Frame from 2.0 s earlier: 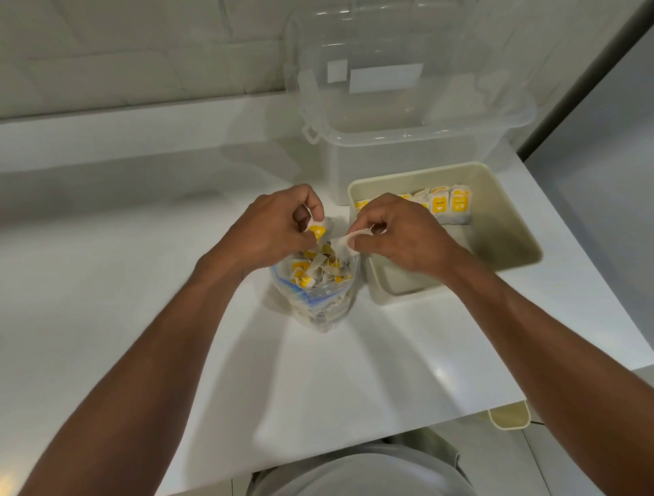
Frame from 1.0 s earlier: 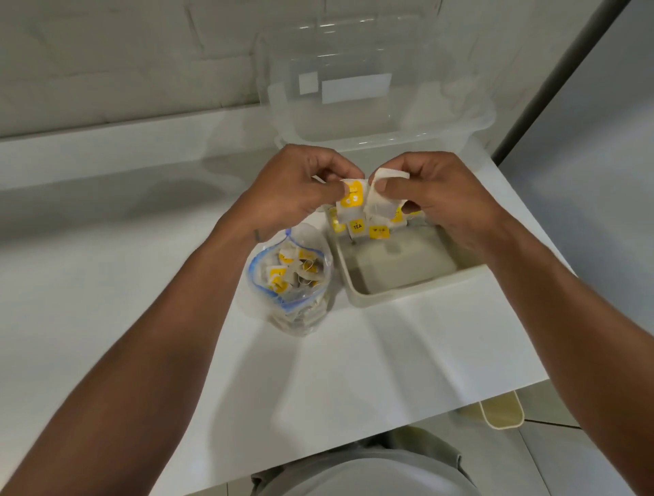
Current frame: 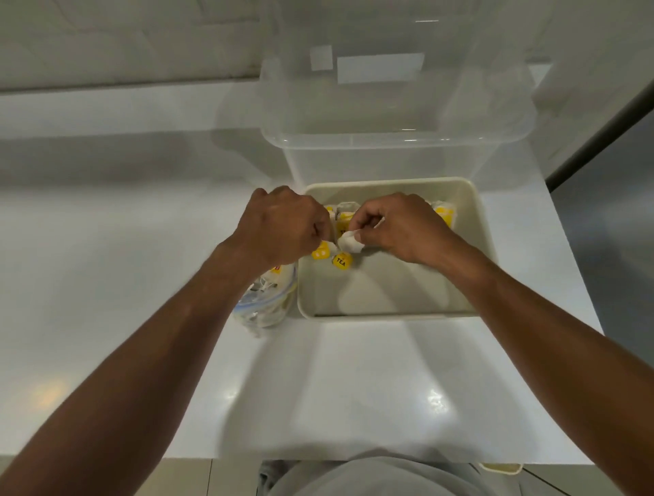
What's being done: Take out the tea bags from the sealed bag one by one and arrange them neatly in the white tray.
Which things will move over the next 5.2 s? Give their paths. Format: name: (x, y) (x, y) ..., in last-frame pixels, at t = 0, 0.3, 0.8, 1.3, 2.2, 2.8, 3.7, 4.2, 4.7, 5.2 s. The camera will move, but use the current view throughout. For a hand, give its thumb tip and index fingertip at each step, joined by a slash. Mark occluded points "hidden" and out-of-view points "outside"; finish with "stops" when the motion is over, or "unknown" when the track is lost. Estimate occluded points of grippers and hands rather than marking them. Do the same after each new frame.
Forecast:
tea bag with yellow tag: hidden hidden hidden hidden hidden hidden hidden hidden (250, 269) (258, 242)
left hand: (316, 229)/(327, 230) (322, 223)/(329, 226) (317, 207)/(319, 217) (317, 209)/(318, 216) (333, 261)/(329, 262) (340, 240)/(340, 240) (265, 252)/(269, 247) (249, 268)/(253, 256) (240, 257)/(254, 257) (239, 248)/(241, 237)
right hand: (356, 238)/(351, 231) (355, 241)/(355, 238) (352, 233)/(355, 224) (353, 233)/(357, 224) (353, 254)/(341, 242) (350, 245)/(346, 232) (284, 242)/(286, 238) (261, 260)/(259, 249) (249, 266)/(257, 246) (267, 232)/(264, 229)

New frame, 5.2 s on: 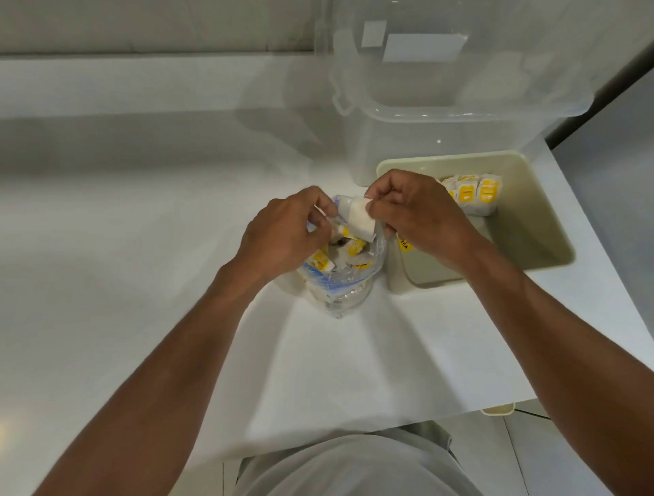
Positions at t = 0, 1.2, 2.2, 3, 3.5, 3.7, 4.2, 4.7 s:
tea bag with yellow tag: hidden (351, 240) (338, 223) (440, 188) (514, 179) (494, 202) (467, 225) (443, 215)
tea bag with yellow tag: (361, 218) (369, 211) (353, 240) (447, 201) (509, 190) (488, 208) (470, 229) (451, 216)
left hand: (333, 227)/(334, 215) (339, 235)/(334, 233) (342, 213)/(344, 215) (422, 179)/(423, 179) (490, 181)/(489, 174) (473, 201)/(473, 197) (448, 223)/(448, 218) (424, 203)/(426, 200)
right hand: (371, 208)/(367, 205) (373, 199)/(377, 205) (363, 228)/(363, 220) (457, 186)/(454, 181) (517, 177)/(519, 170) (494, 199)/(491, 193) (471, 217)/(477, 216) (457, 205)/(457, 203)

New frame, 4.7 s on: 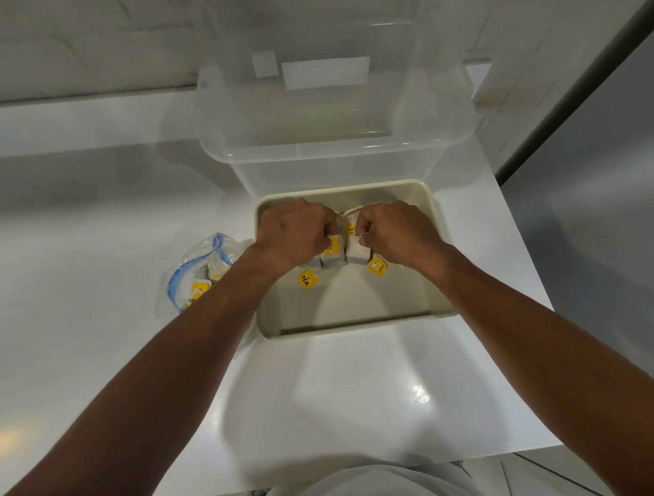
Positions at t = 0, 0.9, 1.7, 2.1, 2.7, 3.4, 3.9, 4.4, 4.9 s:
tea bag with yellow tag: hidden hidden hidden hidden hidden hidden (187, 292) (179, 271) (171, 282)
tea bag with yellow tag: hidden hidden hidden hidden hidden (199, 269) (210, 270) (200, 280) (197, 286)
left hand: (325, 235)/(330, 231) (338, 254)/(318, 237) (274, 248)/(253, 245) (184, 272)/(202, 270) (191, 288)/(201, 283) (189, 286)/(194, 267) (192, 276)/(203, 274) (184, 251)/(196, 254) (188, 252)/(193, 249)
right hand: (362, 237)/(363, 235) (350, 256)/(353, 249) (290, 256)/(295, 255) (211, 278)/(218, 273) (196, 299)/(201, 294) (198, 268)/(212, 275) (210, 265)/(210, 263) (204, 276)/(206, 275) (200, 273)/(202, 270)

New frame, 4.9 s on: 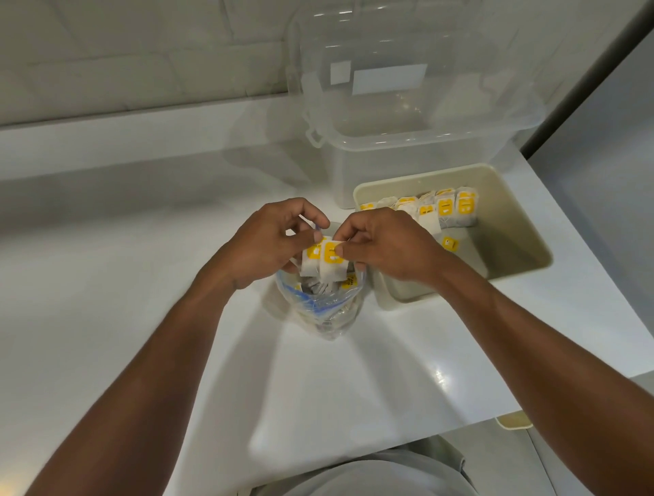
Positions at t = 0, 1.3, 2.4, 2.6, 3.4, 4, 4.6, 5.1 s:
tea bag with yellow tag: (312, 258) (452, 214) (454, 223) stops
tea bag with yellow tag: (333, 260) (479, 211) (480, 219) (480, 216) hidden hidden hidden (469, 219)
left hand: (320, 231)/(327, 227) (444, 202)/(454, 201) (450, 205)/(448, 204) (445, 199)/(443, 198) (464, 226)/(439, 219) (453, 221)/(433, 213) (413, 224)/(397, 225) (320, 256)/(322, 256)
right hand: (336, 248)/(337, 246) (484, 201)/(483, 197) (495, 195)/(479, 201) (495, 191)/(487, 202) (487, 218)/(499, 224) (487, 215)/(486, 217) (431, 222)/(429, 225) (356, 250)/(354, 250)

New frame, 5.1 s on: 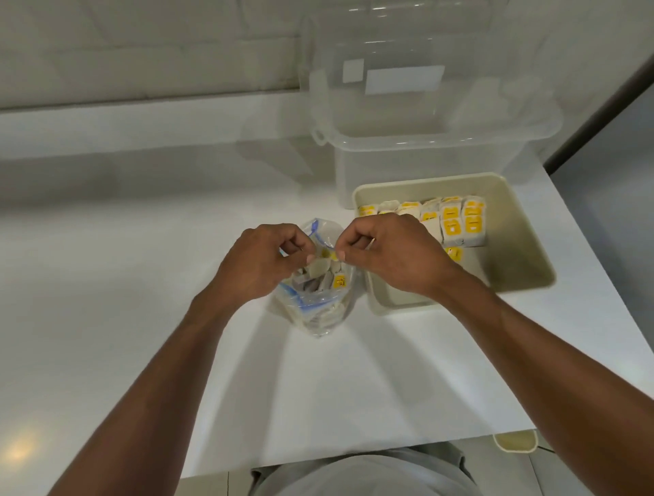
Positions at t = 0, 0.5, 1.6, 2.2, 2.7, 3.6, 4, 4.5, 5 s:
tea bag with yellow tag: hidden hidden hidden (335, 285) (326, 268) (323, 258) (307, 251) (310, 246) (313, 255)
tea bag with yellow tag: hidden hidden (317, 251) (339, 264) (342, 260) (338, 273) (337, 264) (322, 262) (327, 267)
left hand: (309, 255)/(310, 255) (318, 258)/(309, 242) (301, 255)/(302, 252) (319, 278)/(317, 280) (314, 268)/(318, 267) (321, 264)/(325, 231) (311, 244)/(300, 243) (311, 248)/(306, 248) (314, 252)/(313, 253)
right hand: (341, 252)/(340, 252) (329, 257)/(327, 250) (317, 237)/(335, 251) (345, 257)/(338, 247) (354, 250)/(347, 242) (324, 256)/(330, 253) (336, 266)/(334, 244) (324, 254)/(324, 247) (332, 254)/(324, 248)

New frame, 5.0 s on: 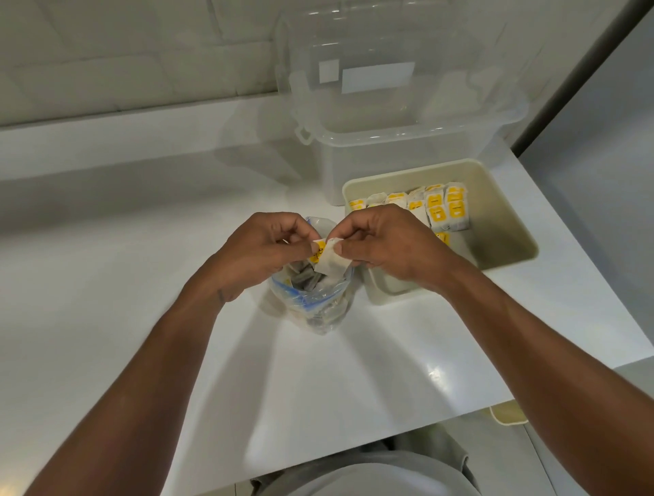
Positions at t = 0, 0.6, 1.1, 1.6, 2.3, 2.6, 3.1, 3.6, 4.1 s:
tea bag with yellow tag: (318, 251) (385, 219) (379, 227) (378, 249) (372, 244) (368, 243) (371, 238) (375, 232) hidden
tea bag with yellow tag: (333, 260) (401, 224) (420, 215) (394, 247) (382, 243) stops
left hand: (318, 247)/(317, 248) (383, 212)/(386, 206) (372, 207)/(377, 212) (361, 213)/(366, 220) (358, 204)/(364, 209) (364, 211)/(366, 215) (375, 231)/(362, 233) (388, 227)/(389, 221) (340, 236)/(349, 230)
right hand: (336, 247)/(329, 242) (404, 212)/(403, 204) (424, 204)/(417, 200) (399, 236)/(391, 233) (391, 228)/(384, 222) (399, 224)/(393, 219) (394, 241)/(385, 229) (396, 227)/(392, 220) (373, 224)/(373, 221)

